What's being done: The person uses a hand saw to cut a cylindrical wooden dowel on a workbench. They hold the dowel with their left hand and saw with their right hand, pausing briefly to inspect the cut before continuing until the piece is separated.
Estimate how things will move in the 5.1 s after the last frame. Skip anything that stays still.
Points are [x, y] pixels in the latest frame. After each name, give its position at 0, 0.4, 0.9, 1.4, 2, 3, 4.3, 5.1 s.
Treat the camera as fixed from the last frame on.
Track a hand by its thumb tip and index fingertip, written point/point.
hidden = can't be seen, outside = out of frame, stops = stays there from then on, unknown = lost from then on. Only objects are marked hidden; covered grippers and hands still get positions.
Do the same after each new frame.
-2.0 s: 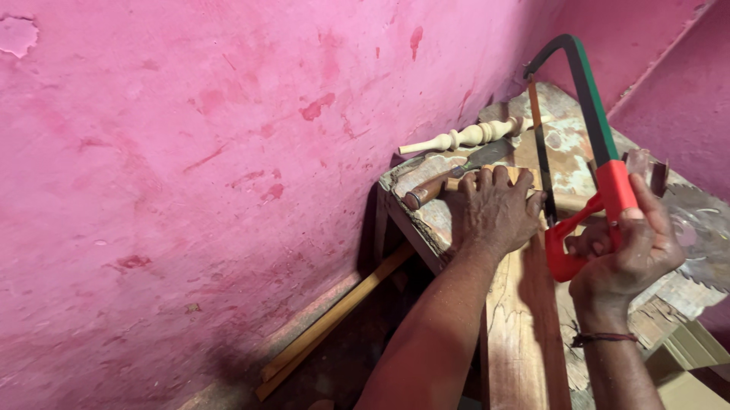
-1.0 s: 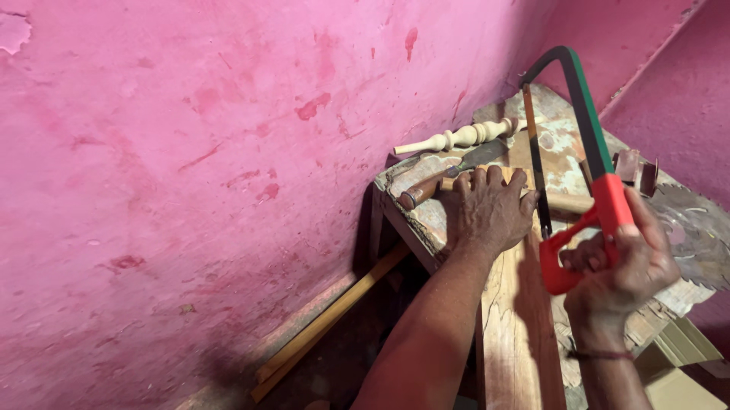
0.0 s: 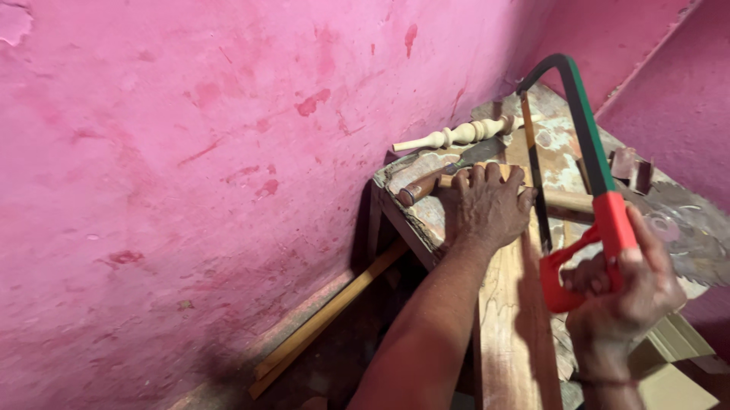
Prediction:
green hacksaw with red handle: [599, 177] [593, 170] [596, 179] [582, 151] [594, 198] [584, 175] [600, 141] [688, 172]
plain cylindrical wooden dowel: [536, 196] [529, 196] [534, 197] [528, 195] [534, 199] [530, 197] [532, 197] [553, 197]
left hand: [533, 193]/[517, 174] [530, 192]/[514, 176] [532, 193]/[516, 175] [529, 191]/[514, 176] [532, 194]/[515, 176] [531, 194]/[515, 176] [536, 195]/[519, 176] [546, 201]/[526, 187]
right hand: [632, 252]/[626, 212] [626, 250]/[622, 203] [630, 258]/[623, 218] [610, 222]/[611, 181] [631, 288]/[626, 242] [614, 247]/[616, 206] [610, 205]/[612, 168] outside/[696, 263]

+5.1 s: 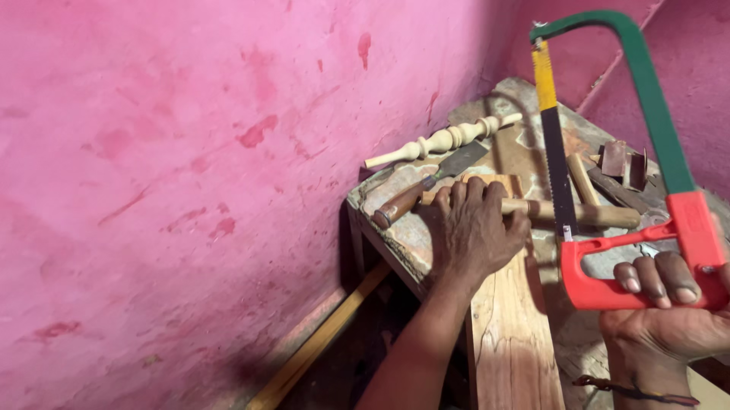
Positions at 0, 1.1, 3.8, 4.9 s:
green hacksaw with red handle: [673, 171] [687, 209] [623, 156] [634, 180]
left hand: [522, 215]/[500, 199] [520, 211]/[512, 191] [522, 203]/[517, 194] [521, 208]/[516, 185]
right hand: outside/[693, 274] [728, 300]/[708, 336] [657, 286]/[655, 308] [665, 289]/[663, 317]

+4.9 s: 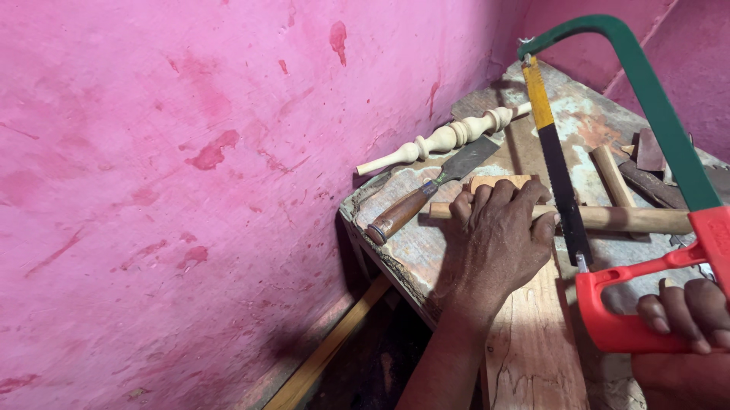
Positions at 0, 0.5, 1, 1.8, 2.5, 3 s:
green hacksaw with red handle: [691, 182] [641, 180] [629, 181] [641, 200] [626, 213] [621, 255]
plain cylindrical wooden dowel: [561, 216] [555, 216] [559, 211] [552, 223] [543, 227] [538, 227]
left hand: [550, 221]/[543, 193] [547, 217]/[540, 198] [554, 215]/[549, 195] [548, 224]/[544, 207] [537, 228]/[528, 207] [534, 228]/[527, 209]
right hand: outside [671, 305]/[679, 245] [655, 276]/[669, 221] [684, 301]/[690, 241] [661, 310]/[665, 250] [675, 375]/[680, 309]

